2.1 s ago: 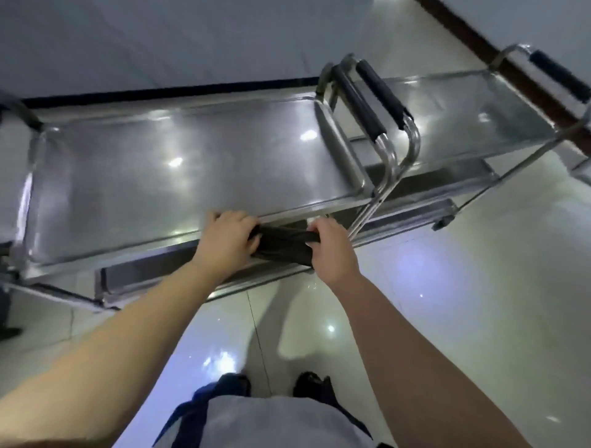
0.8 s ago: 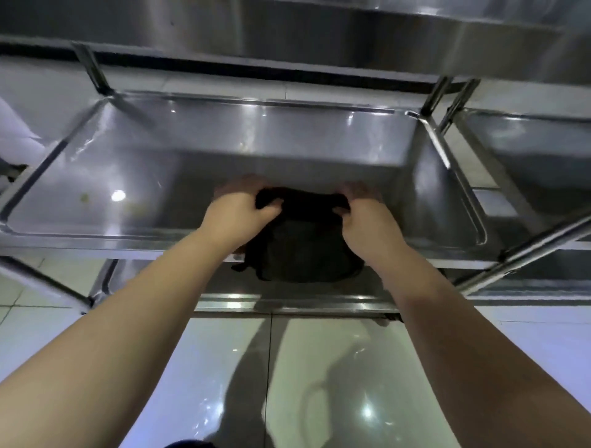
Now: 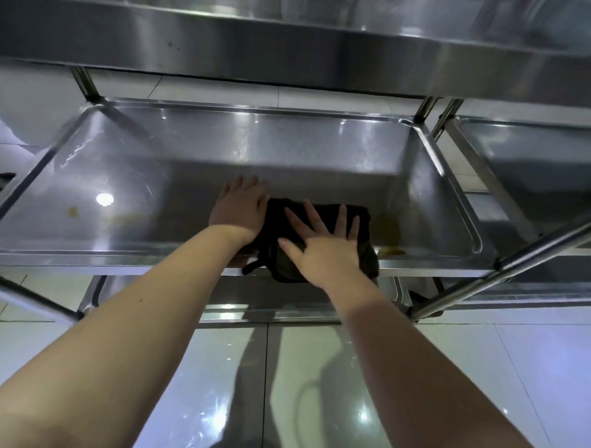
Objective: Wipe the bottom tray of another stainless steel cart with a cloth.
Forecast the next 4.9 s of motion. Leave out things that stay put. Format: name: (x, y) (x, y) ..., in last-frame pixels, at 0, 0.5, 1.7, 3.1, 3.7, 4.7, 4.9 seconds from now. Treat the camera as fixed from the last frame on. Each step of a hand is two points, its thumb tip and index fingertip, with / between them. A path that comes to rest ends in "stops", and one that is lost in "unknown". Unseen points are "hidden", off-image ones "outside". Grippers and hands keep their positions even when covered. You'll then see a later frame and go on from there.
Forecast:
black cleaning cloth: (316, 240) (351, 228) (349, 213) (330, 218) (321, 231) (387, 168) (390, 215)
left hand: (263, 194)/(266, 179) (291, 202)/(292, 182) (290, 202)/(289, 179) (255, 191)/(258, 170) (256, 189)/(259, 167) (268, 195)/(264, 169) (267, 194)/(264, 170)
right hand: (282, 239)/(288, 209) (315, 227)/(324, 198) (318, 215)/(320, 188) (296, 216)/(302, 189) (289, 236)/(293, 204) (355, 162)/(367, 147) (361, 211)/(365, 184)

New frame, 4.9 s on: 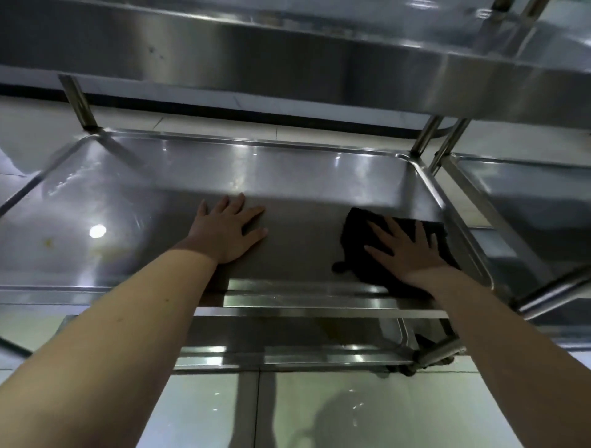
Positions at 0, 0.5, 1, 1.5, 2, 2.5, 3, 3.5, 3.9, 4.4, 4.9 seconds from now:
black cleaning cloth: (397, 252) (409, 208) (358, 269) (231, 268) (139, 256) (96, 265) (16, 256) (69, 220) (45, 235) outside (72, 229)
left hand: (264, 229)/(261, 203) (265, 231)/(262, 204) (255, 227)/(259, 207) (271, 254)/(267, 228) (201, 245)/(189, 214) (164, 250)/(153, 219) (83, 241)/(78, 211) (124, 212)/(124, 188) (103, 223)/(108, 194) (65, 270)/(74, 236) (130, 219)/(129, 195)
right hand: (365, 247)/(369, 219) (377, 203)/(384, 188) (321, 265)/(332, 235) (297, 231)/(302, 208) (260, 258)/(270, 229) (222, 243)/(232, 219) (178, 264)/(182, 231) (175, 268)/(178, 234) stops

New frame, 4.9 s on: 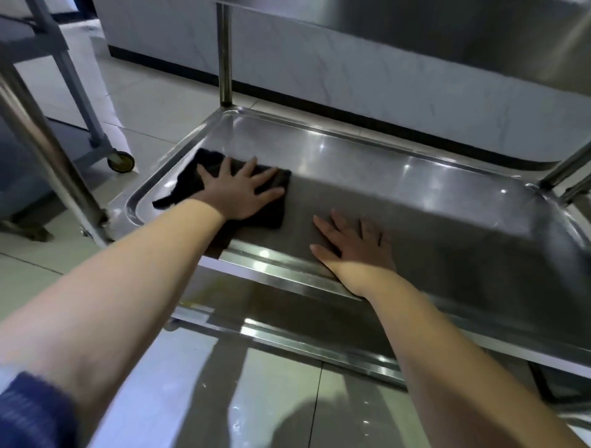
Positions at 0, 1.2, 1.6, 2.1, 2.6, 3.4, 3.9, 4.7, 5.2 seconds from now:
black cleaning cloth: (231, 188) (341, 237) (330, 260) (393, 211) (391, 269) (417, 273) outside (423, 423) (406, 345)
left hand: (283, 191)/(275, 168) (398, 243)/(383, 210) (388, 274)/(372, 232) (444, 218)/(430, 192) (453, 283)/(433, 243) (404, 245)/(419, 226) (446, 444)/(438, 419) (403, 384)/(403, 376) (356, 326)/(356, 305)
right hand: (314, 244)/(317, 214) (410, 243)/(410, 220) (448, 260)/(443, 235) (456, 262)/(454, 236) (456, 260)/(452, 235) (449, 256)/(447, 241) outside (441, 402)/(442, 397) (393, 351)/(399, 327)

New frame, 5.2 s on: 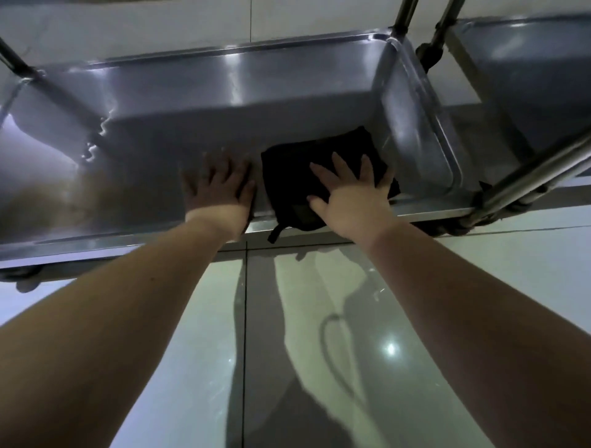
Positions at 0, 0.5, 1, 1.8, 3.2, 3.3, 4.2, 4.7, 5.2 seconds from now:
black cleaning cloth: (327, 180) (399, 149) (396, 144) (328, 191) (384, 180) (387, 183) (405, 175) (220, 182) (221, 201)
left hand: (249, 182)/(245, 155) (255, 183)/(248, 150) (255, 183)/(236, 151) (243, 183)/(234, 154) (246, 183)/(239, 151) (246, 185)/(239, 153) (185, 170)/(186, 159) (148, 181)/(147, 154) (146, 180)/(142, 151)
right hand: (309, 195)/(313, 161) (362, 137)/(381, 111) (358, 137)/(374, 110) (291, 193)/(302, 156) (351, 184)/(357, 151) (353, 186)/(358, 152) (368, 179)/(376, 148) (179, 185)/(190, 152) (186, 204)/(197, 169)

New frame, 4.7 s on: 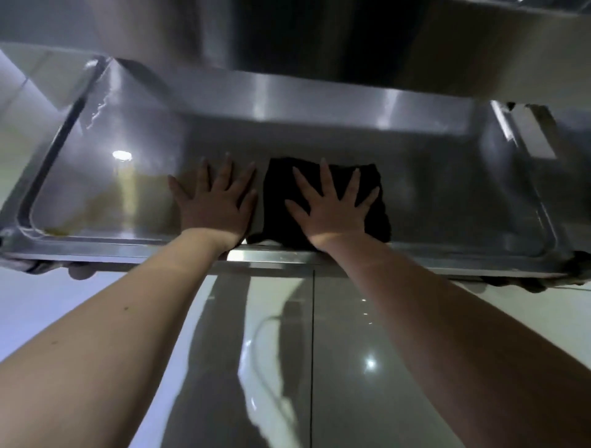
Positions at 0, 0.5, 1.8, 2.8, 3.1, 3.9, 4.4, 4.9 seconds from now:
black cleaning cloth: (325, 203) (332, 225) (256, 209) (202, 214) (207, 172) (100, 232) (101, 178) (111, 155)
left hand: (253, 190)/(253, 161) (250, 188)/(248, 157) (233, 198)/(243, 163) (254, 214)/(238, 174) (257, 170)/(242, 137) (153, 227)/(143, 186) (153, 174)/(145, 141) (158, 148)/(148, 119)
right hand: (285, 200)/(296, 167) (294, 221)/(306, 186) (293, 181)/(303, 163) (271, 223)/(280, 185) (270, 215)/(283, 180) (205, 216)/(205, 184) (206, 215)/(205, 185) (202, 220)/(203, 185)

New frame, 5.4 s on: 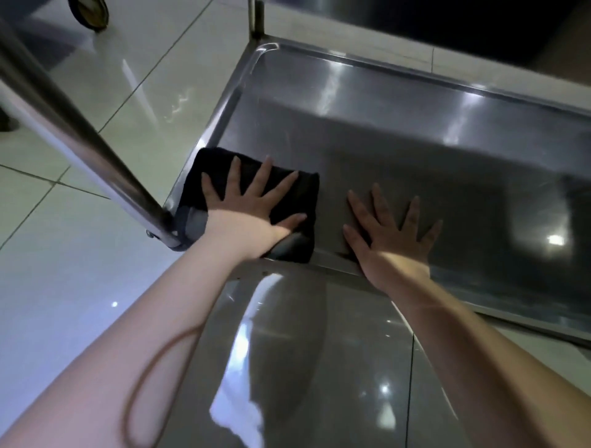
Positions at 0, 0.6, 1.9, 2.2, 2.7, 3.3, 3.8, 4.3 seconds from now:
black cleaning cloth: (249, 205) (248, 205) (336, 230) (514, 282) (535, 286) (527, 280) outside outside
left hand: (301, 213)/(292, 169) (300, 217)/(292, 175) (384, 241)/(371, 199) (576, 303)/(558, 260) (468, 244)/(468, 213) (455, 248)/(459, 213) (469, 253)/(477, 222) (479, 252)/(482, 220)
right hand: (346, 226)/(354, 192) (347, 221)/(356, 187) (476, 253)/(483, 221) outside (504, 274)/(512, 236) (492, 273)/(498, 232) outside outside

